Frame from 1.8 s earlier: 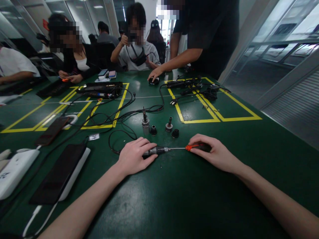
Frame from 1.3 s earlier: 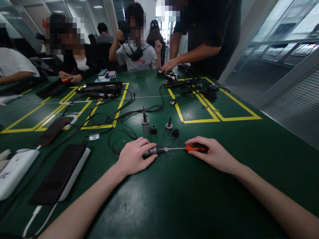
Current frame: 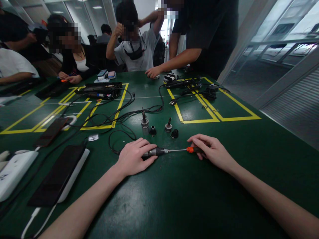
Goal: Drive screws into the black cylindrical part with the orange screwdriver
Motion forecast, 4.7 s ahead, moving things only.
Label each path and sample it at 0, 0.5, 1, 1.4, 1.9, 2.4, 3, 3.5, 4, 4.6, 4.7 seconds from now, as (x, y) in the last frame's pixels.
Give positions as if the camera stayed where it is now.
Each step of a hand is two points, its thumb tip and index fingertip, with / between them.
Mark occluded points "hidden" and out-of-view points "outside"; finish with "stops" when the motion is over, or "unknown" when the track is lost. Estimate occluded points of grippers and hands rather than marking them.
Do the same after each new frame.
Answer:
right hand: (190, 138)/(186, 144) (189, 142)/(187, 140) (188, 146)/(187, 139) (190, 144)/(187, 138) (189, 144)/(185, 141) (189, 144)/(187, 139) (191, 141)/(187, 140) (190, 141)/(186, 141) (192, 141)/(183, 148) (188, 145)/(184, 144) (189, 146)/(183, 144)

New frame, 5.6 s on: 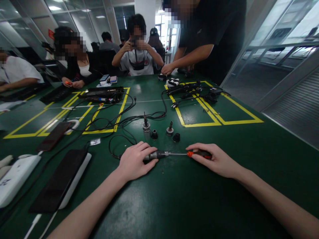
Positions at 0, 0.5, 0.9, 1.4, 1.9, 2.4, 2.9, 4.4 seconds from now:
black cylindrical part: (154, 155) (153, 155) (153, 155) (154, 156) (154, 155) (159, 155) (162, 155) hidden

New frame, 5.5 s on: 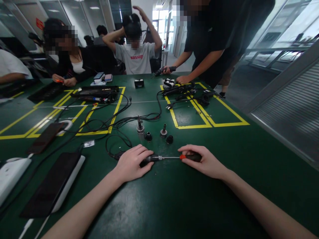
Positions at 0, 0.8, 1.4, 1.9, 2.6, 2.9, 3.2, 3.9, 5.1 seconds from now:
right hand: (182, 159)/(176, 154) (182, 152)/(177, 151) (181, 154)/(180, 148) (182, 156)/(180, 148) (183, 158)/(177, 152) (182, 158)/(174, 154) (180, 156)/(171, 153) (176, 155)/(173, 158) (175, 155)/(173, 159)

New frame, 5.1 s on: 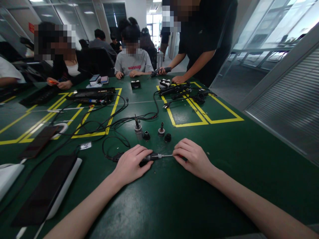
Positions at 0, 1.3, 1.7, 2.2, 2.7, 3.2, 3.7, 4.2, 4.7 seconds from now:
right hand: (174, 153)/(171, 157) (186, 156)/(179, 153) (181, 157)/(178, 155) (181, 155)/(175, 154) (182, 156)/(176, 151) (182, 155)/(179, 153) (176, 157)/(174, 155) stops

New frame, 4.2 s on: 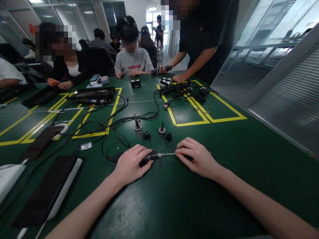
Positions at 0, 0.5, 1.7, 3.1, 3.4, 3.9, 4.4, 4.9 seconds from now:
right hand: (177, 154)/(174, 157) (176, 155)/(173, 157) (182, 149)/(176, 144) (183, 152)/(176, 151) (184, 151)/(176, 150) (183, 152)/(177, 149) (183, 157)/(177, 154) (182, 158)/(178, 158)

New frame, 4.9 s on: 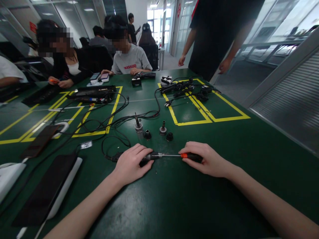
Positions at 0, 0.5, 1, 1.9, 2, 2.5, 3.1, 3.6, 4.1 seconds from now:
right hand: (184, 158)/(179, 158) (184, 154)/(175, 151) (184, 153)/(175, 151) (183, 156)/(176, 151) (184, 156)/(176, 151) (185, 157)/(177, 154) (182, 153)/(178, 152) (154, 157)/(155, 157) (155, 157)/(156, 157)

